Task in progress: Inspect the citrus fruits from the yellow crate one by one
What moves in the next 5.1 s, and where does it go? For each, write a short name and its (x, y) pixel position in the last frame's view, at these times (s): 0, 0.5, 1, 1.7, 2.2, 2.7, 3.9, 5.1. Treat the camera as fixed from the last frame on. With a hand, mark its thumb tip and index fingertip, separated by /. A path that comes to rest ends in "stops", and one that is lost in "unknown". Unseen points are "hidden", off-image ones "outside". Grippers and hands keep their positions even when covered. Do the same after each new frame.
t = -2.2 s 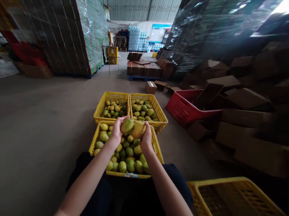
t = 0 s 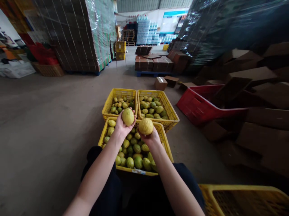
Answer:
small yellow-green citrus fruit: (128, 117) (128, 118) (129, 119) (131, 114) (134, 118) (141, 120) (129, 116) (126, 115)
large bumpy yellow citrus fruit: (146, 127) (145, 127) (145, 127) (145, 123) (148, 125) (148, 126) (150, 125) (181, 130)
left hand: (125, 111)/(130, 107) (124, 114)/(129, 113) (125, 115)/(132, 114) (124, 106)/(131, 108) (127, 108)/(136, 110) (141, 115)/(142, 113) (125, 111)/(132, 106) (132, 122)/(125, 114)
right hand: (149, 121)/(148, 121) (150, 122)/(146, 121) (150, 123)/(143, 122) (151, 117)/(147, 117) (157, 115)/(147, 118) (156, 118)/(149, 118) (158, 116)/(150, 117) (188, 125)/(178, 121)

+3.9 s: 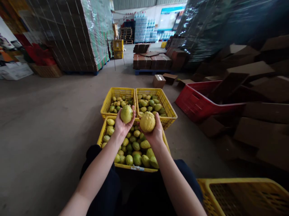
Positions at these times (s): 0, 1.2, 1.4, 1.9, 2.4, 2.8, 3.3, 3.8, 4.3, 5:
small yellow-green citrus fruit: (126, 114) (124, 113) (108, 101) hidden hidden hidden hidden hidden hidden hidden
large bumpy yellow citrus fruit: (148, 122) (177, 126) (178, 127) (147, 138) (145, 124) (144, 110) stops
elongated yellow-green citrus fruit: hidden hidden hidden hidden hidden hidden hidden hidden (152, 132) (161, 128)
left hand: (122, 109)/(129, 105) (130, 120)/(123, 112) (113, 114)/(108, 111) (116, 139)/(115, 134) (115, 139)/(114, 134) (111, 140)/(110, 137) (112, 140)/(116, 135) (113, 137)/(113, 129) (135, 116)/(133, 118) (112, 141)/(111, 137)
right hand: (155, 113)/(146, 115) (184, 121)/(174, 117) (185, 123)/(176, 119) (145, 130)/(143, 133) (147, 124)/(146, 124) (148, 126)/(146, 124) (152, 124)/(152, 121) (166, 123)/(168, 121) (154, 124)/(148, 120) (165, 124)/(160, 119)

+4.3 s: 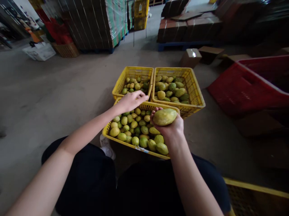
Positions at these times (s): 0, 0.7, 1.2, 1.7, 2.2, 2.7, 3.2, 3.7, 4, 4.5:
elongated yellow-green citrus fruit: (165, 117) (178, 115) (167, 116) (160, 110) (154, 108) (151, 107) stops
bumpy green citrus fruit: hidden hidden (131, 103) (144, 110) (139, 107) (138, 106) (138, 106) (137, 104) (135, 101) (137, 101)
left hand: (146, 97)/(144, 100) (121, 122)/(121, 118) (126, 94)/(135, 97) (136, 97)/(147, 103) (135, 97)/(142, 102) (135, 100)/(138, 98) (134, 100)/(137, 96) (131, 98)/(136, 97) (129, 96)/(135, 96) (131, 97)/(136, 97)
right hand: (169, 109)/(163, 104) (185, 111)/(179, 104) (174, 102)/(169, 106) (172, 101)/(160, 102) (166, 100)/(155, 100) (153, 102)/(151, 103) stops

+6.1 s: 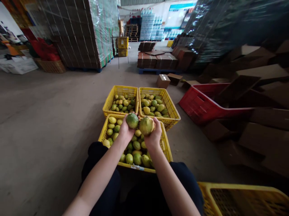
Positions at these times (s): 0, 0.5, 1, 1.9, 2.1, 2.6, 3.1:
elongated yellow-green citrus fruit: (146, 126) (147, 124) (146, 125) (149, 121) (148, 125) (147, 122) (150, 123)

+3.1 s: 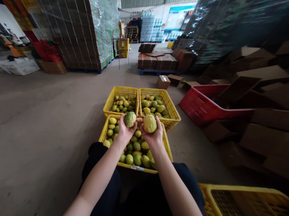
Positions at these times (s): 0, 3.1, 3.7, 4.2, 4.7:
smooth yellow citrus fruit: hidden (108, 151) (128, 124) (155, 132) (169, 136)
left hand: (126, 114)/(133, 113) (121, 146)/(117, 144) (130, 126)/(125, 119) (123, 141)/(123, 142) (122, 137)/(123, 135)
right hand: (153, 116)/(147, 115) (163, 130)/(162, 126) (153, 128)/(150, 127) (158, 125)/(153, 123) (173, 128)/(169, 128)

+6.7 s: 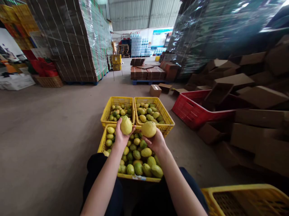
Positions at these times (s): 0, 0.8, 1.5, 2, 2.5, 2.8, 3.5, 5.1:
smooth yellow citrus fruit: (149, 129) (143, 128) (143, 129) (143, 129) (143, 130) (142, 130) (143, 131) (129, 123)
smooth yellow-green citrus fruit: (126, 125) (125, 125) (126, 128) (126, 128) (127, 130) (127, 129) (130, 132) (130, 134)
left hand: (121, 117)/(128, 118) (119, 118)/(123, 111) (120, 120)/(123, 116) (121, 121)/(123, 118) (122, 121)/(123, 120) (122, 121)/(123, 119) (125, 121)/(127, 122) (123, 120)/(128, 121)
right hand: (150, 122)/(145, 125) (147, 122)/(141, 121) (147, 123)/(143, 120) (146, 123)/(142, 120) (146, 123)/(142, 121) (146, 124)/(142, 122) (146, 126)/(144, 123) (123, 138)/(131, 125)

